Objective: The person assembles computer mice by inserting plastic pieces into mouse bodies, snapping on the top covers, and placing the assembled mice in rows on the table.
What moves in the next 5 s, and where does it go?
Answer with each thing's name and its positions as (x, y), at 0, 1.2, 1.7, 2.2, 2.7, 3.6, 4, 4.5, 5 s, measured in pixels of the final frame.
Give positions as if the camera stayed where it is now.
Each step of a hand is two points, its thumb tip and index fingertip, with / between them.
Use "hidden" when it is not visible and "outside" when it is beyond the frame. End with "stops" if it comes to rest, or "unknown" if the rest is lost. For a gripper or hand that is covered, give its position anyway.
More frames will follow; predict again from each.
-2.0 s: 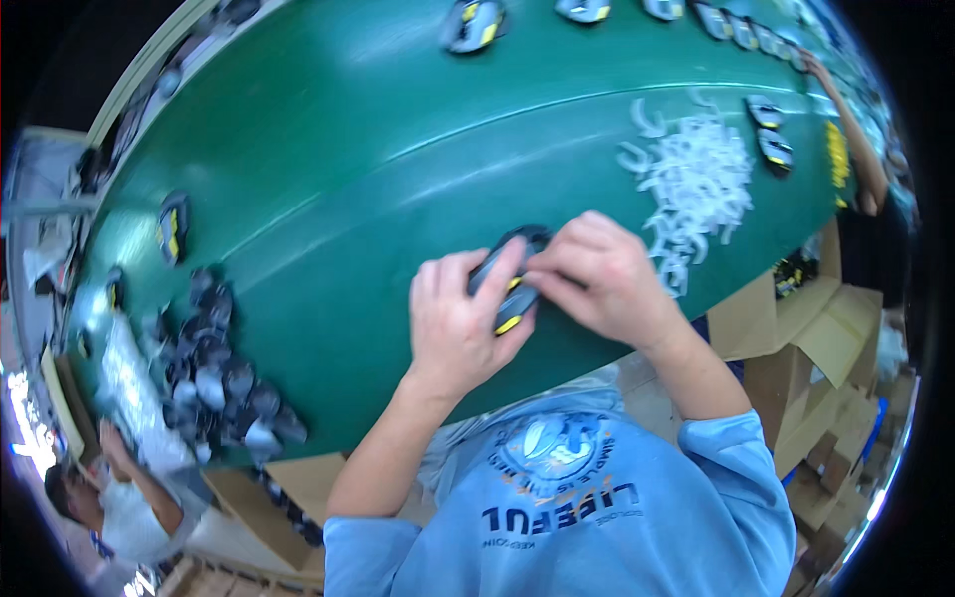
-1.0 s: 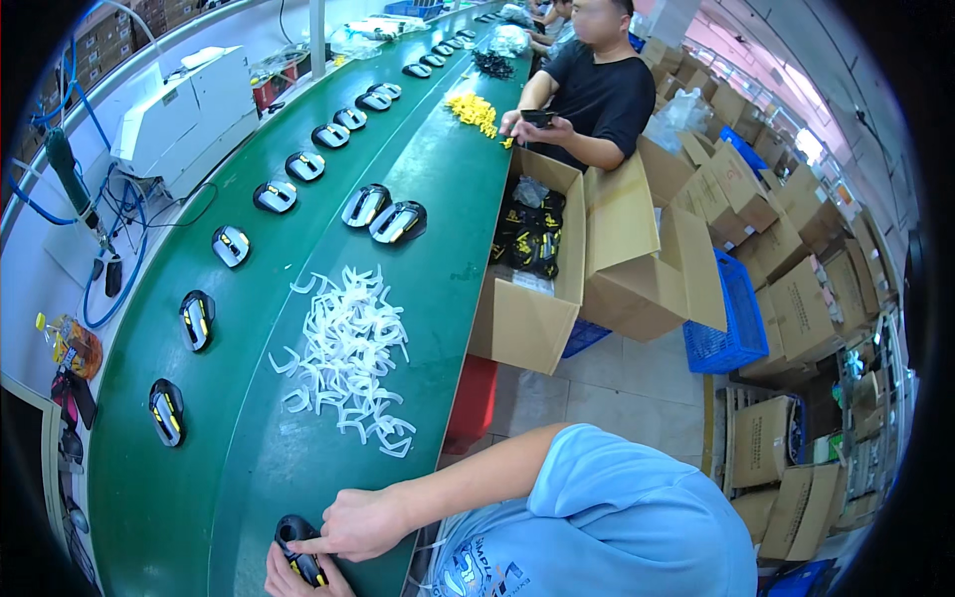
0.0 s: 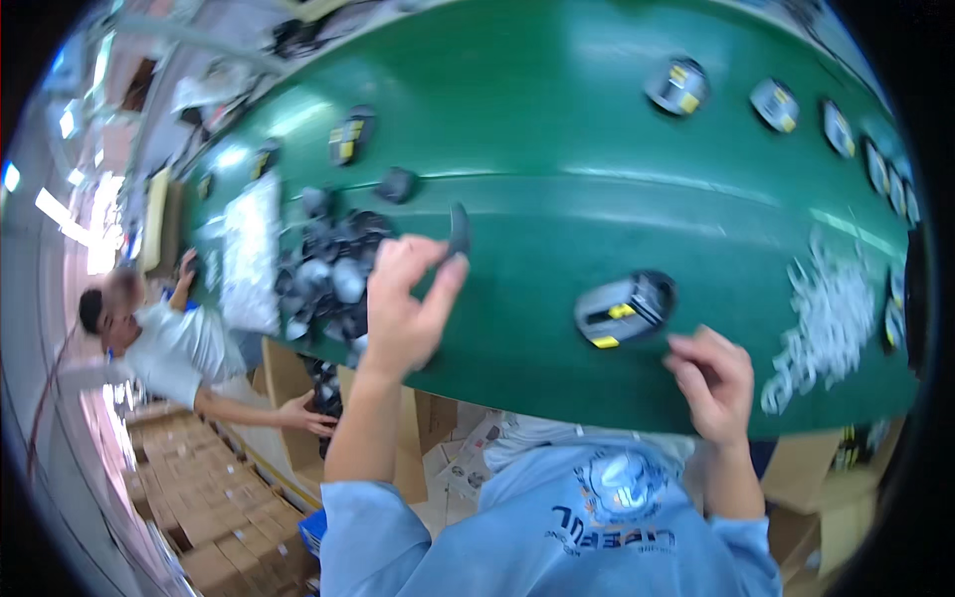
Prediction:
black and yellow mouse body: (624, 309) (606, 322) (611, 321) (603, 317) (606, 312) (616, 321) (612, 325) (595, 314) (621, 317)
gray curved mouse cover: (458, 234) (645, 319) (643, 316) (634, 311) (633, 306) (654, 313) (652, 317) (627, 302) (663, 322)
left hand: (453, 267)/(451, 257) (594, 346)/(615, 286) (606, 344)/(616, 277) (618, 319)/(581, 271) (607, 336)/(589, 266) (617, 346)/(615, 287) (621, 348)/(608, 285) (585, 331)/(588, 288) (597, 322)/(605, 283)
right hand: (670, 373)/(671, 329) (643, 351)/(643, 286) (642, 350)/(641, 287) (632, 340)/(634, 280) (635, 334)/(636, 278) (543, 250)/(551, 193) (627, 306)/(634, 202) (629, 352)/(633, 268) (646, 334)/(640, 309)

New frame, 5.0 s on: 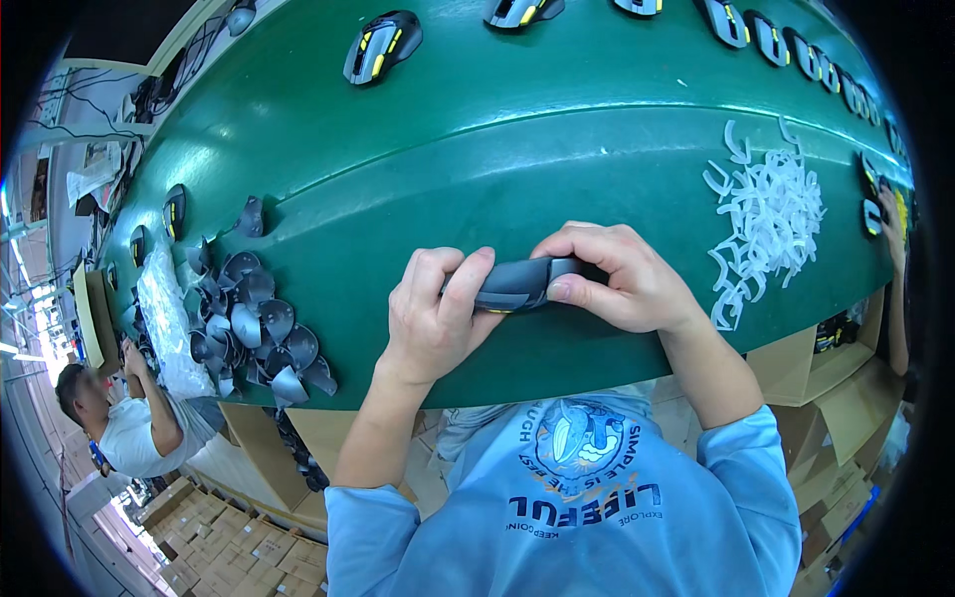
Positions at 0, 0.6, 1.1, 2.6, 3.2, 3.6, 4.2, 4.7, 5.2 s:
black and yellow mouse body: (512, 285) (482, 295) (484, 311) (488, 306) (502, 305) (513, 315) (484, 311) (492, 320) (500, 298)
gray curved mouse cover: (567, 275) (530, 297) (528, 309) (533, 315) (507, 249) (513, 263) (485, 353) (498, 359) (492, 339)
left hand: (499, 290)/(486, 251) (462, 308)/(460, 317) (486, 326)/(476, 346) (503, 327)/(454, 316) (440, 254)/(512, 256) (454, 268)/(507, 253) (444, 351)/(450, 329) (460, 347)/(457, 335) (532, 388)/(471, 267)
right hand: (547, 295)/(535, 268) (544, 329)/(535, 304) (541, 354)/(533, 327) (527, 335)/(530, 310) (535, 273)/(526, 286) (544, 281)/(535, 297) (509, 364)/(500, 339) (510, 368)/(499, 350) (519, 349)/(513, 326)

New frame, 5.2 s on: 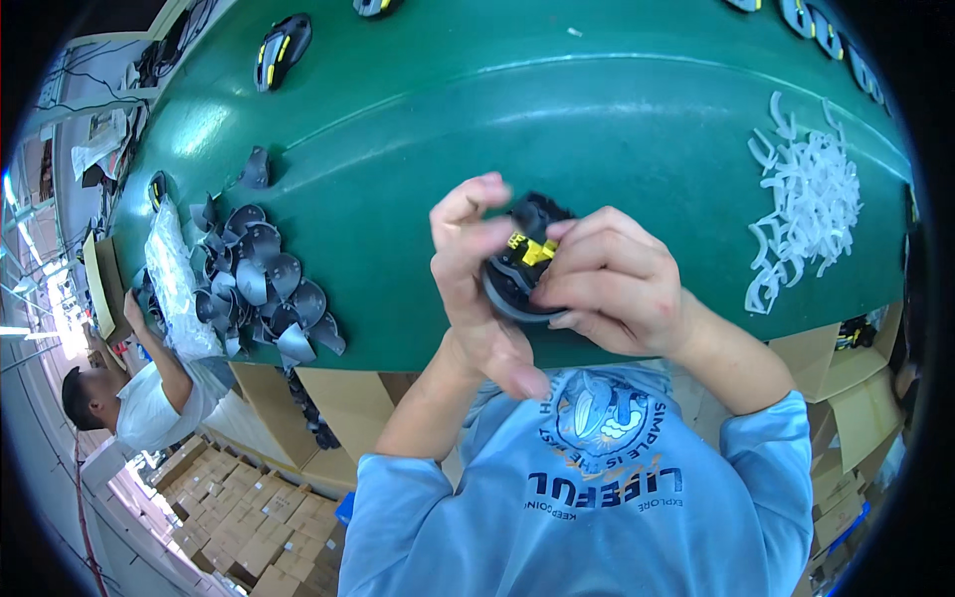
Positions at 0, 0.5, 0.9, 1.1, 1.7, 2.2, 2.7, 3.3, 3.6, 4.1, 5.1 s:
black and yellow mouse body: (527, 257) (506, 289) (536, 251) (552, 268) (552, 280) (537, 270) (520, 268) (521, 279) (524, 274) (513, 271) (513, 248)
gray curved mouse cover: (515, 301) (577, 272) (591, 218) (592, 225) (593, 252) (579, 245) (560, 252) (550, 277) (558, 266) (556, 256) (548, 214)
left hand: (556, 359)/(495, 220) (498, 278)/(560, 252) (526, 234)/(521, 205) (539, 238)/(548, 233) (547, 242)/(542, 239) (521, 260)/(513, 234) (530, 287)/(514, 260) (525, 289)/(512, 271) (517, 277)/(506, 260) (505, 242)/(502, 234) (456, 211)/(483, 199)
right hand: (545, 314)/(540, 289) (573, 364)/(523, 254) (566, 237)/(557, 191) (565, 255)/(565, 198) (567, 324)/(566, 220) (567, 258)/(552, 215) (582, 265)/(563, 242) (563, 285)/(537, 257) (555, 273)/(535, 250) (566, 241)/(535, 209) (586, 212)/(535, 190)

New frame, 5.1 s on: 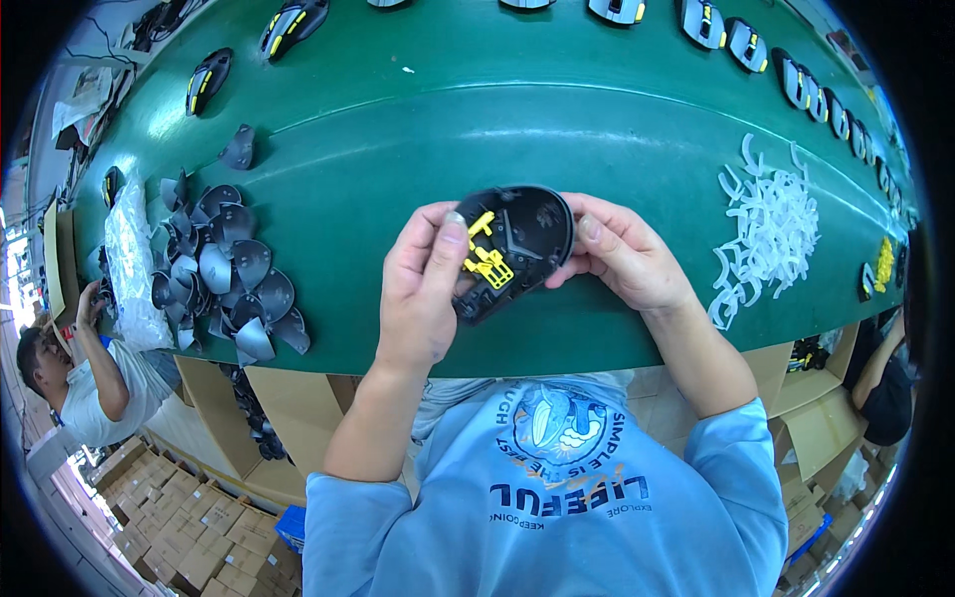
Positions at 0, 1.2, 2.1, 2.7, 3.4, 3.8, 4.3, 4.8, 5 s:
black and yellow mouse body: (500, 254) (508, 311) (494, 355) (489, 349) (500, 313) (502, 276) (497, 269) (480, 274) (485, 291)
gray curved mouse cover: (537, 224) (554, 299) (533, 331) (529, 323) (550, 299) (545, 283) (541, 268) (543, 280) (546, 287)
left hand: (450, 211)/(474, 205) (530, 375)/(525, 253) (491, 319)/(510, 302) (489, 323)/(504, 297) (473, 316)/(485, 269) (520, 315)/(498, 282) (510, 291)/(484, 253) (500, 307)/(495, 298) (535, 360)/(434, 298)
right hand: (576, 223)/(524, 201) (565, 344)/(562, 285) (552, 368)/(542, 344) (541, 366)/(538, 331) (546, 319)/(559, 299) (536, 297)/(545, 281) (528, 271)/(535, 265) (533, 318)/(546, 293) (533, 343)/(548, 310)

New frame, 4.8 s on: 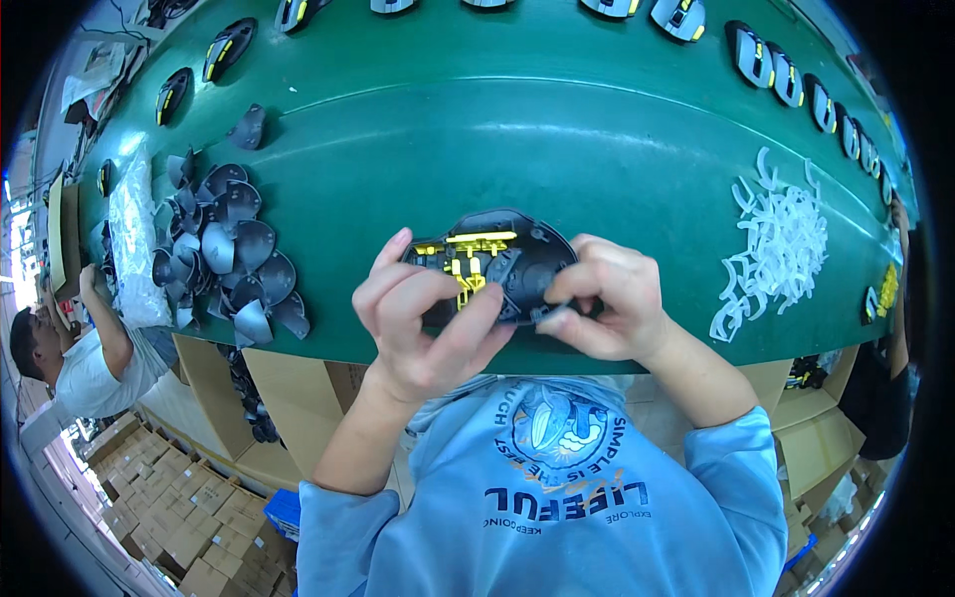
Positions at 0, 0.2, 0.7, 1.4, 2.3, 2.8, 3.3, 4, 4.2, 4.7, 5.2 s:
black and yellow mouse body: (485, 269) (489, 287) (435, 275) (484, 317) (507, 210) (524, 171) (530, 181) (546, 307) (517, 274) (529, 259) (530, 270)
gray curved mouse cover: (548, 279) (551, 287) (500, 293) (531, 275) hidden hidden hidden (560, 263) (538, 243) (579, 281) (575, 297)
left hand: (503, 304)/(499, 294) (536, 360)/(437, 291) (342, 281)/(462, 243) (394, 375)/(488, 255) (524, 244)/(510, 230) (552, 223)/(510, 226) (516, 207)/(505, 216) (528, 255)/(554, 247) (533, 264)/(530, 233) (543, 305)/(545, 278) (542, 323)/(544, 304)
right hand: (536, 317)/(551, 293) (533, 342)/(551, 310) (526, 348)/(513, 330) (540, 287)/(526, 251) (554, 226)/(547, 191) (569, 198)/(585, 201) (554, 209)/(570, 209) (581, 208)/(561, 163) (584, 242)/(581, 152) (579, 308)/(580, 285) (575, 329)/(575, 309)

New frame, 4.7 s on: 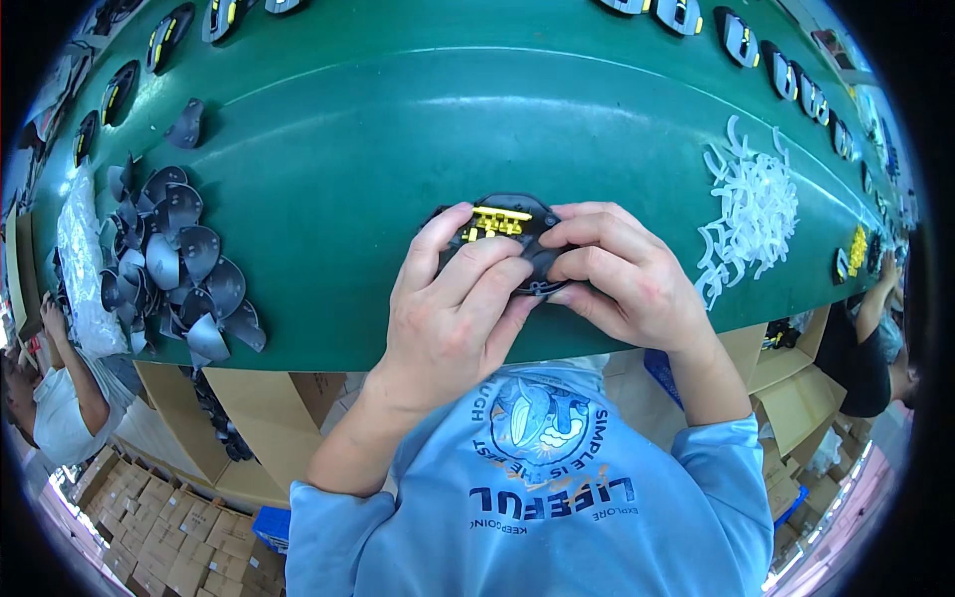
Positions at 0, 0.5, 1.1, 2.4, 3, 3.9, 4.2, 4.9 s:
black and yellow mouse body: (500, 242) (500, 253) (504, 287) (461, 278) (456, 278) (462, 287) (465, 288) (506, 261)
gray curved mouse cover: (555, 261) (551, 278) (524, 267) (511, 253) (504, 264) (507, 269) (511, 281) (548, 248)
left hand: (518, 290)/(518, 260) (517, 309)/(520, 288) (486, 278)/(505, 263) (457, 193)/(472, 209) (467, 305)/(435, 236) (475, 314)/(447, 243) (473, 309)/(453, 239) (502, 297)/(480, 227)
right hand: (557, 290)/(557, 265) (553, 312)/(553, 291) (536, 232)/(519, 196) (521, 290)/(500, 223) (535, 82)/(504, 15) (510, 311)/(471, 228) (514, 304)/(498, 244) (538, 287)/(543, 228)

